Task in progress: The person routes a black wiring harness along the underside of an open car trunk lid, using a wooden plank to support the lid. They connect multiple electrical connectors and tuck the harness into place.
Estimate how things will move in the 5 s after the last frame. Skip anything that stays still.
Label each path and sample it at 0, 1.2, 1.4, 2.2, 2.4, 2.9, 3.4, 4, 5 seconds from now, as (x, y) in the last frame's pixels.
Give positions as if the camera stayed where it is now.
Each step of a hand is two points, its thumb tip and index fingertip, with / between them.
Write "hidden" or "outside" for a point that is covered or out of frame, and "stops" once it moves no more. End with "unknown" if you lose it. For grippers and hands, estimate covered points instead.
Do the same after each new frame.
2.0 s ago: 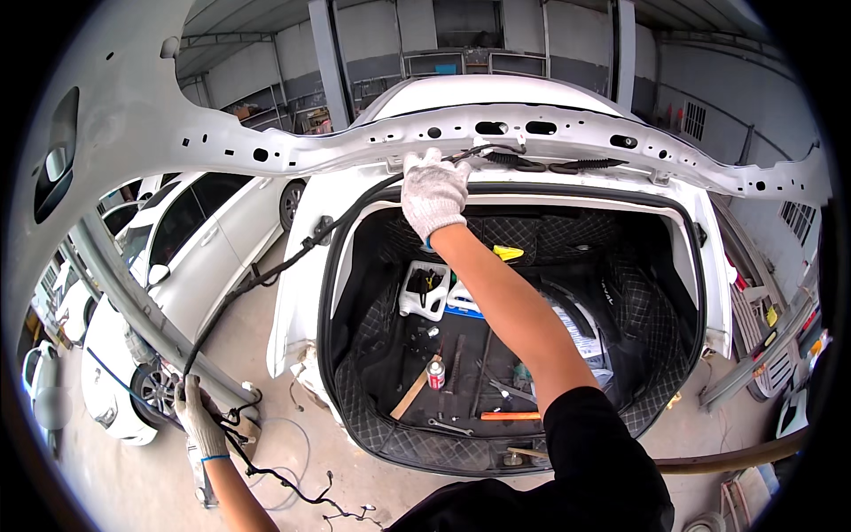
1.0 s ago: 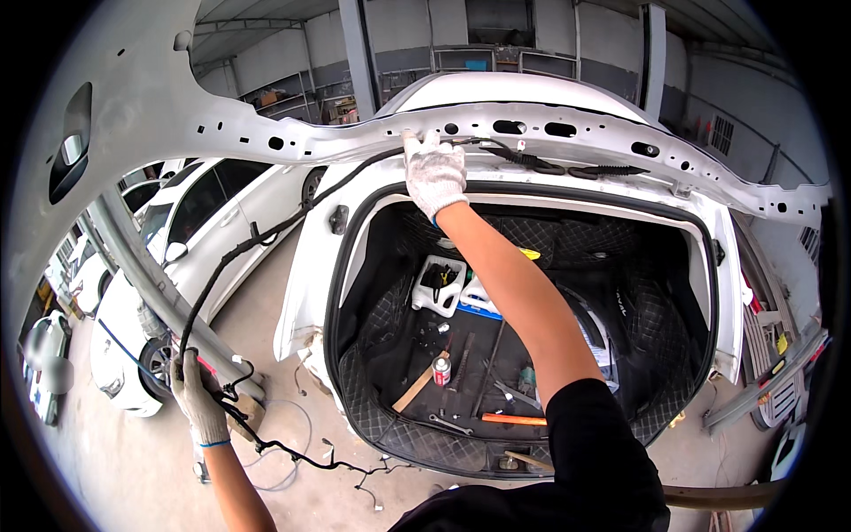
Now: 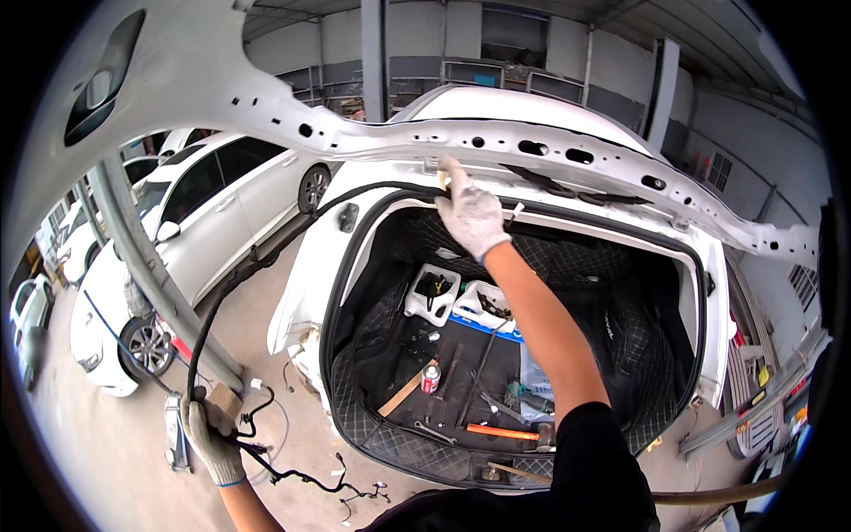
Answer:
black wiring harness: (214, 306) (212, 302) (204, 297) (217, 277) (228, 277) (223, 274) (217, 227) (202, 183) (200, 263)
left hand: (189, 405)/(199, 391) (195, 367)/(202, 357) (191, 349)/(201, 340) (209, 331)/(217, 321) (212, 332)/(230, 325) (216, 339)/(228, 326) (209, 317)/(221, 293) (185, 273)/(202, 257) (177, 368)/(190, 342)
right hand: (441, 203)/(449, 161) (436, 154)/(455, 146) (439, 143)/(459, 137) (447, 132)/(468, 129) (445, 132)/(466, 131) (443, 133)/(465, 129) (440, 134)/(464, 134) (441, 135)/(462, 137) (453, 168)/(462, 165)

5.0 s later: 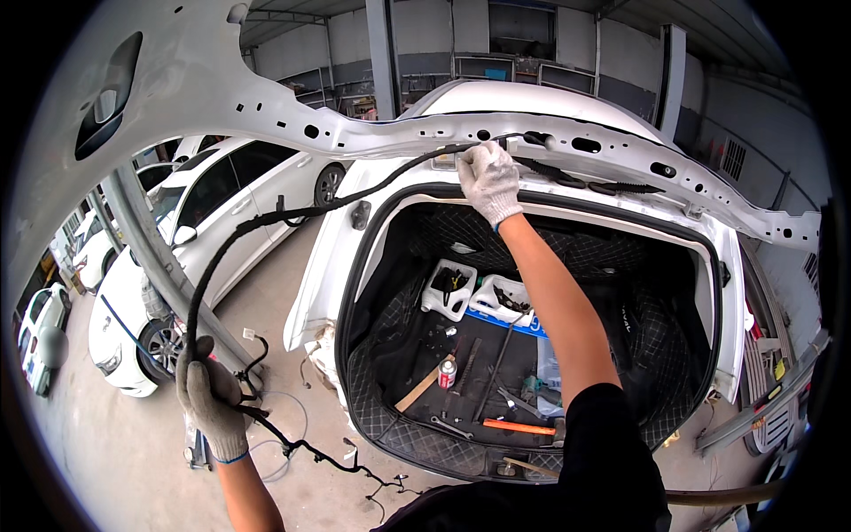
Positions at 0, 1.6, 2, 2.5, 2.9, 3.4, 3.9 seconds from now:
black wiring harness: (213, 263) (161, 250) (148, 213) (145, 233) (136, 223) (139, 213) (148, 205)
left hand: (192, 363)/(205, 338) (135, 351)/(158, 309) (108, 345)/(127, 300) (107, 353)/(127, 307) (100, 355)/(119, 304) (109, 346)/(130, 292) (120, 347)/(142, 286)
right hand: (460, 162)/(469, 159) (501, 203)/(497, 202) (498, 189)/(491, 189) (515, 190)/(513, 192) (509, 177)/(504, 174) (501, 151)/(501, 152) (498, 141)/(503, 145)

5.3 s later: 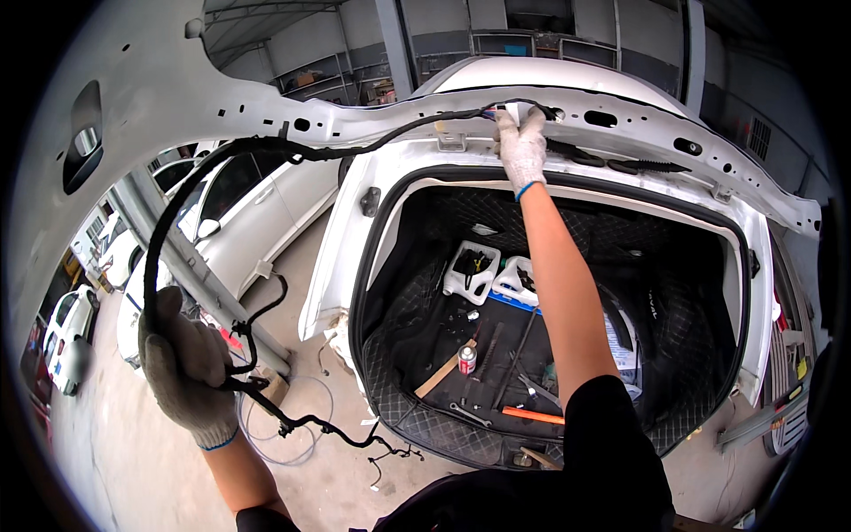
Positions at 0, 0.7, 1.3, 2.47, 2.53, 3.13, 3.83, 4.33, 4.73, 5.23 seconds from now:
black wiring harness: (170, 213) (146, 207) (164, 264) (134, 231) (132, 233) (121, 210) (153, 212) (197, 201) (237, 209) (148, 196)
left hand: (146, 344)/(173, 287) (126, 255)/(170, 223) (139, 198)/(155, 186) (156, 359)/(140, 318) (148, 364)/(132, 323) (132, 425)/(101, 358) (114, 407)/(88, 337) (144, 395)/(118, 334) (165, 392)/(130, 323) (106, 353)/(104, 293)
right hand: (498, 115)/(527, 111) (259, 335)/(244, 285) (188, 319)/(196, 279) (257, 243)/(267, 206) (305, 207)/(322, 180) (346, 144)/(356, 135) (346, 130)/(350, 120) (322, 122)/(326, 95) (287, 113)/(306, 104) (282, 106)/(310, 100)

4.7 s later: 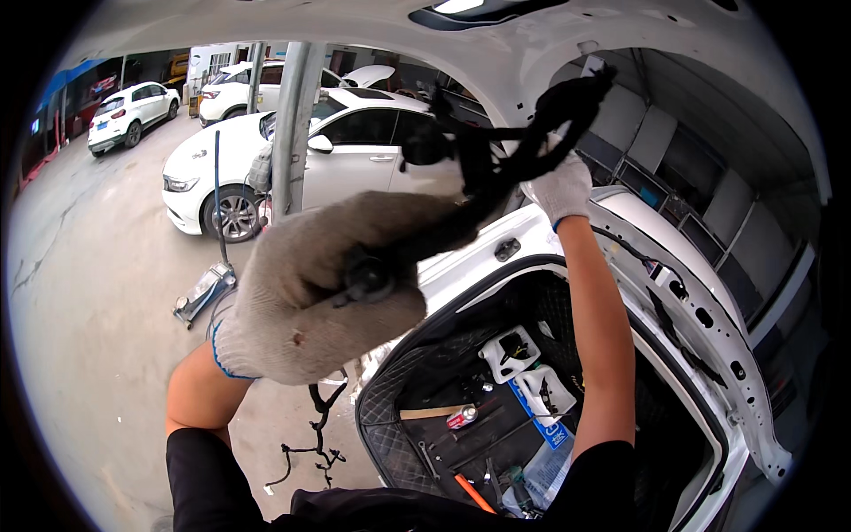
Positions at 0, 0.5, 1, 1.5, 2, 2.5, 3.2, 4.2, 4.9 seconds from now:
black wiring harness: (492, 189) (423, 96) (443, 85) (448, 50) (495, 57) (482, 55) (463, 27) (461, 21) (461, 2)
left hand: (391, 294)/(441, 206) (357, 190)/(372, 131) (384, 174)/(417, 122) (418, 114)/(449, 78) (450, 127)/(461, 90) (461, 128)/(454, 86) (442, 65)/(417, 39) (460, 36)/(435, 19) (443, 15)/outside
right hand: (535, 144)/(547, 149) (538, 136)/(552, 149) (526, 121)/(536, 129) (527, 99)/(549, 92) (511, 65)/(514, 62) (500, 50)/(492, 36) (504, 60)/(489, 60) (487, 78)/(480, 65) (434, 80)/(445, 86)

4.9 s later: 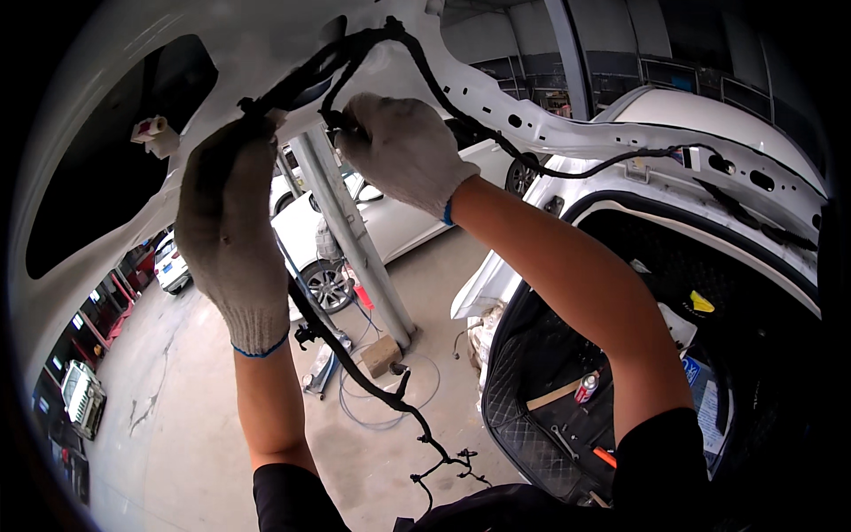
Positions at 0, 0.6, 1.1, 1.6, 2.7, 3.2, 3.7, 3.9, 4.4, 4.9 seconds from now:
black wiring harness: (293, 86) (308, 93) (357, 99) (367, 100) (304, 108) (346, 101) (365, 77) (353, 87) (401, 125) (448, 117)
left hand: (249, 145)/(254, 118) (277, 145)/(270, 123) (322, 170)/(304, 139) (331, 168)/(313, 139) (282, 174)/(258, 144) (353, 150)/(308, 107) (379, 138)/(325, 77) (374, 159)/(314, 88) (399, 237)/(367, 153) (399, 133)/(304, 73)
right hand: (344, 133)/(359, 128) (343, 111)/(340, 118) (322, 130)/(313, 114) (328, 110)/(319, 98) (386, 72)/(400, 40) (391, 52)/(405, 36) (389, 53)/(402, 34) (380, 60)/(398, 36) (372, 48)/(403, 36) (369, 35)/(416, 36)

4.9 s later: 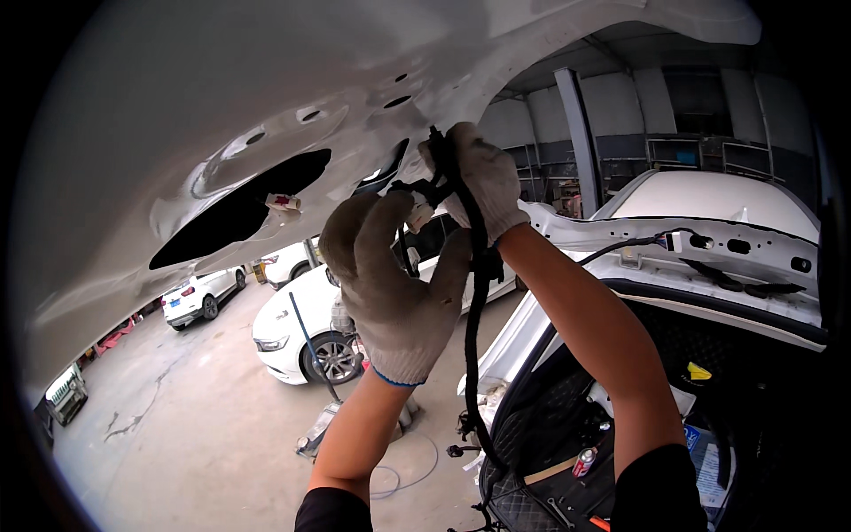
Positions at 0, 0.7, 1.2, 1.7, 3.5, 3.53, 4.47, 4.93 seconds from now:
black wiring harness: (475, 226) (441, 228) (408, 238) (424, 247) (410, 253) (408, 254) (441, 265) (450, 281)
left hand: (443, 238)/(394, 193) (451, 177)/(417, 176) (427, 208)/(354, 185) (419, 222)/(367, 209) (440, 231)/(394, 211) (438, 230)/(397, 213) (448, 235)/(425, 223) (447, 248)/(396, 216)
right hand: (420, 150)/(454, 153) (431, 161)/(434, 152) (435, 154)/(453, 148) (434, 157)/(449, 155) (417, 166)/(438, 146) (416, 166)/(438, 143) (434, 177)/(444, 133) (430, 179)/(444, 139)

